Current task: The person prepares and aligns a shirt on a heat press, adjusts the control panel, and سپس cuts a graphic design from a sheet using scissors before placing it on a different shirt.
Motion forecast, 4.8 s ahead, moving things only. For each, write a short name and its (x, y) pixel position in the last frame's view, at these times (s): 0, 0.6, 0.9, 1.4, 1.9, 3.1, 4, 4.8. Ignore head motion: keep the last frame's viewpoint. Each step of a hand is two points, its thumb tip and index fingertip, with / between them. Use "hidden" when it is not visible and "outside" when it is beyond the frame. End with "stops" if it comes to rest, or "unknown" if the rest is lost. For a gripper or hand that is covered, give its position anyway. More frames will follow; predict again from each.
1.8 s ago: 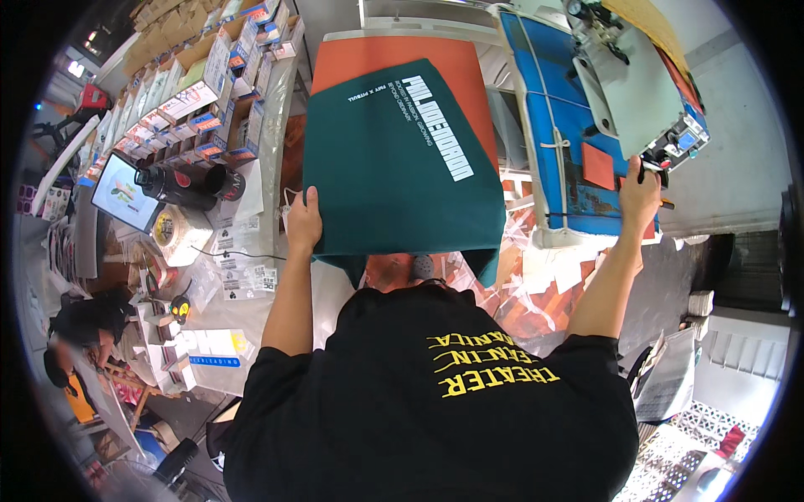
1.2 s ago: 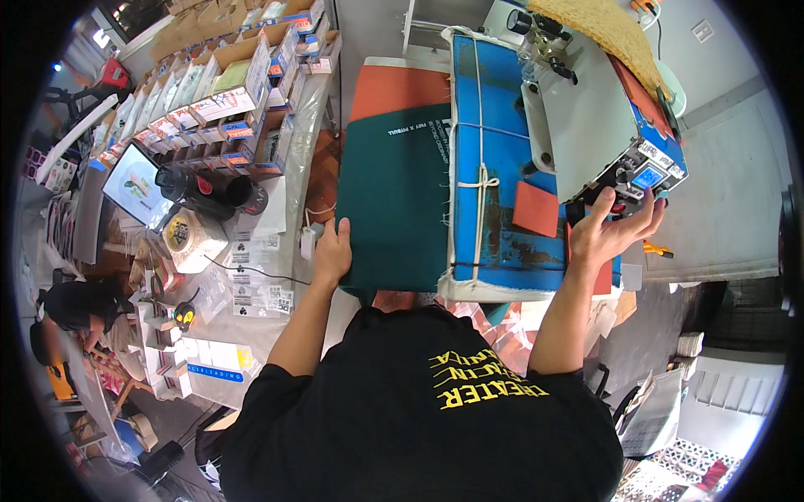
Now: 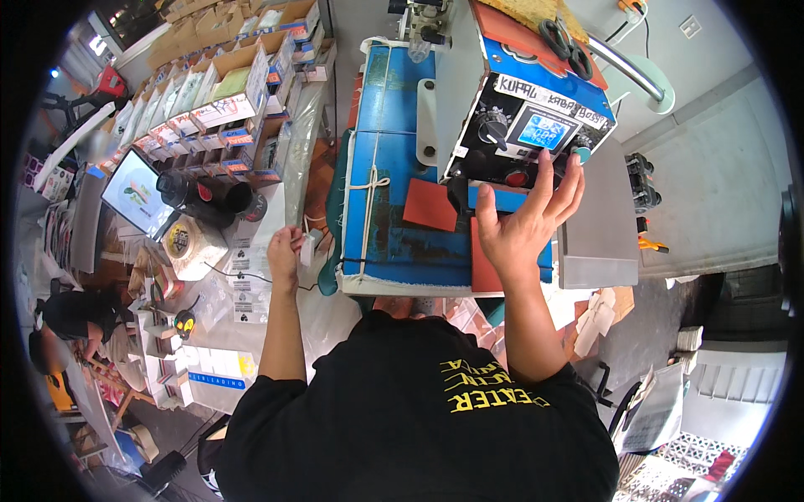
small clear label transfer: hidden hidden hidden hidden hidden hidden (205, 300) (344, 333)
left hand: (287, 227)/(297, 226) (352, 255)/(354, 249) (391, 305)/(393, 300) (328, 344)/(342, 305) (325, 367)/(353, 329) (346, 322)/(345, 317) (228, 322)/(216, 303) (361, 332)/(356, 319)
right hand: (484, 184)/(544, 154) (471, 210)/(485, 201) (461, 206)/(482, 199) (454, 199)/(479, 188) (453, 202)/(478, 190) (457, 197)/(482, 195) (466, 189)/(482, 172) (352, 327)/(348, 316)

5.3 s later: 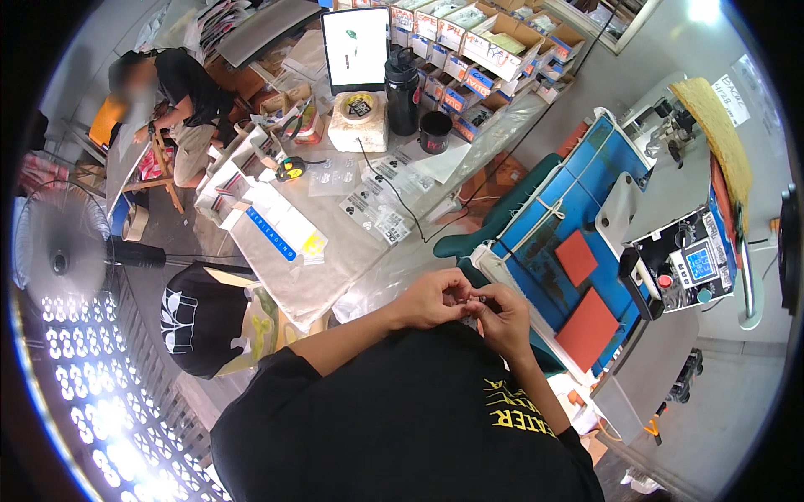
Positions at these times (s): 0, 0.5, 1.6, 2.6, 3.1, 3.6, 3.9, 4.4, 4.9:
dark green printed T-shirt: (496, 220) (496, 220) (496, 220) (496, 220) (496, 220) (496, 220) (548, 258) (558, 267) (511, 272)
blue heat press head with control box: (605, 235) (605, 235) (605, 235) (605, 235) (610, 246) (664, 317) (676, 340) (682, 361) (682, 361)
small clear label transfer: (476, 299) (472, 282) (484, 293) (316, 170) (338, 171) (338, 171) hidden hidden hidden
left hand: (473, 310)/(466, 301) (460, 281)/(453, 276) (471, 305)/(473, 301) (324, 182)/(321, 174) (457, 242)/(462, 250) (486, 195)/(486, 193) (535, 154)/(534, 148) (577, 216)/(583, 208) (482, 183)/(491, 179)
right hand: (470, 303)/(473, 297) (490, 289)/(492, 294) (490, 290)/(493, 282) (630, 275)/(639, 275) (622, 286)/(626, 307) (680, 365)/(671, 375) (687, 388)/(679, 395) (627, 268)/(644, 249) (572, 359)/(585, 352)

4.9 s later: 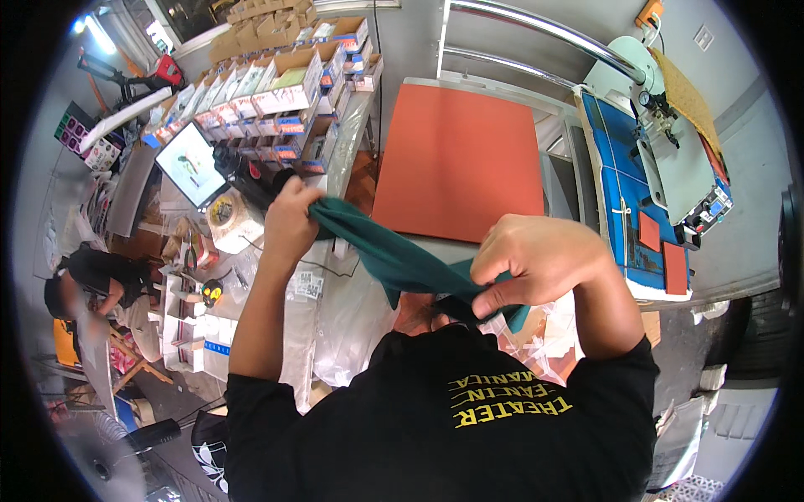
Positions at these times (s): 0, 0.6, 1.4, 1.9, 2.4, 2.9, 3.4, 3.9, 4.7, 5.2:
dark green printed T-shirt: (402, 257) (345, 217) (439, 119) (473, 105) outside (467, 181) (464, 194) stops
left hand: (326, 206)/(330, 198) (326, 302)/(317, 256) unknown
right hand: (486, 298)/(494, 283) (353, 98)/(291, 75) unknown

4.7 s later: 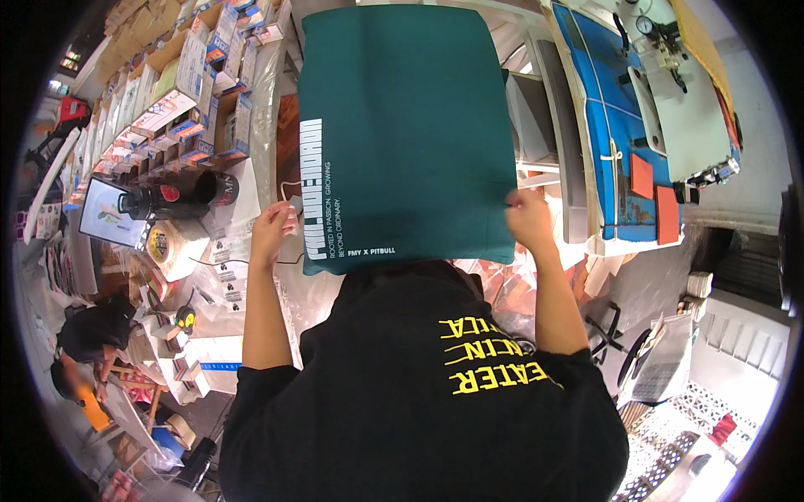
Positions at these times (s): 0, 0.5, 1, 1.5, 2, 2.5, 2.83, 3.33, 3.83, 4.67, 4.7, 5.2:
left hand: (285, 206)/(289, 203) (263, 197)/(282, 189) (268, 235)/(286, 224) (288, 207)/(293, 211) (410, 48)/(402, 27) (306, 33)/(295, 39) (327, 12)/(323, 9) (331, 30)/(322, 29) (268, 69)/(289, 70) (272, 71)/(279, 72) (272, 71)/(279, 71) (291, 199)/(307, 202)
right hand: (515, 206)/(511, 196) (548, 204)/(534, 197) (549, 237)/(532, 226) (519, 209)/(516, 213) (418, 49)/(425, 29) (485, 27)/(489, 34) (472, 16)/(480, 14) (477, 35)/(491, 35) (527, 71)/(513, 70) (533, 82)/(524, 82) (534, 82)/(525, 82) (529, 194)/(514, 195)

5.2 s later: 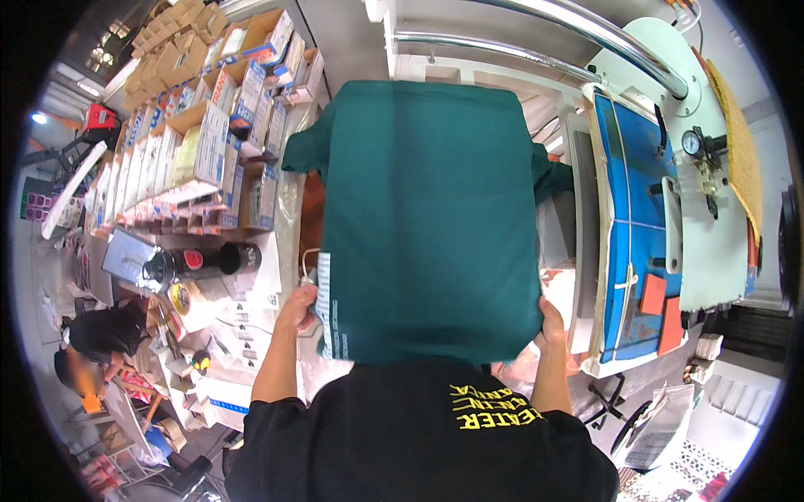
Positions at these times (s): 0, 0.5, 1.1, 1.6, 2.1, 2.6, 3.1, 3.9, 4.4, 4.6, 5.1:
dark green printed T-shirt: (431, 220) (417, 237) (423, 238) stops
large transfer film sheet with graphics: hidden hidden hidden (304, 459) (304, 459) (304, 459) (313, 430) (248, 471) (400, 241) (417, 247) (432, 292)
left hand: (311, 282)/(327, 283) (299, 306)/(303, 307) (297, 304)/(307, 304) (329, 309)/(331, 307) (271, 383)/(274, 381) (372, 441)/(373, 441) (359, 453)/(376, 443) (290, 452)/(283, 444) (455, 295)/(443, 255) (459, 308)/(451, 269) (446, 351)/(472, 330)
right hand: (542, 296)/(527, 292) (563, 303)/(553, 296) (557, 297)/(548, 291) (540, 271)/(551, 269) (414, 261)/(417, 254) (378, 384)/(380, 379) (439, 390)/(433, 367) (443, 404)/(453, 400) (757, 283)/(757, 270) (762, 224)/(761, 218) (775, 287)/(783, 277)

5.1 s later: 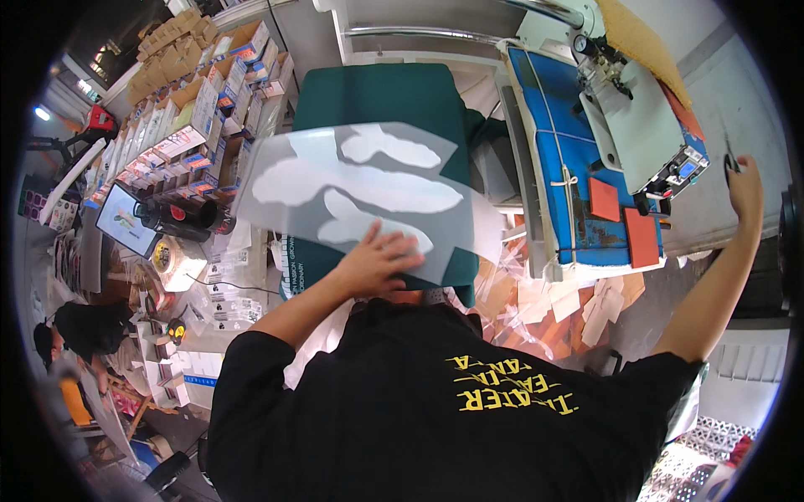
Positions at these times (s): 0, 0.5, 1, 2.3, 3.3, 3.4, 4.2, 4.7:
large transfer film sheet with graphics: (364, 195) (362, 175) (370, 177) (356, 197) (362, 172) (361, 172) (368, 175) (369, 185)
black-handled scissors: (730, 156) (457, 285) (434, 275) (449, 231) (433, 266) (433, 267) (439, 256) (440, 235)
left hand: (399, 286)/(419, 257) (400, 253)/(409, 237) (408, 244)/(414, 237) (407, 256)/(395, 229) (403, 232)/(410, 211) (406, 233)/(413, 211) (422, 234)/(427, 228) (420, 248)/(426, 242)
right hand: (736, 165)/(742, 154) (456, 296)/(450, 290) (424, 286)/(430, 278) (443, 230)/(445, 228) (427, 275)/(429, 270) (428, 275)/(428, 271) (432, 260)/(432, 257) (439, 236)/(434, 234)

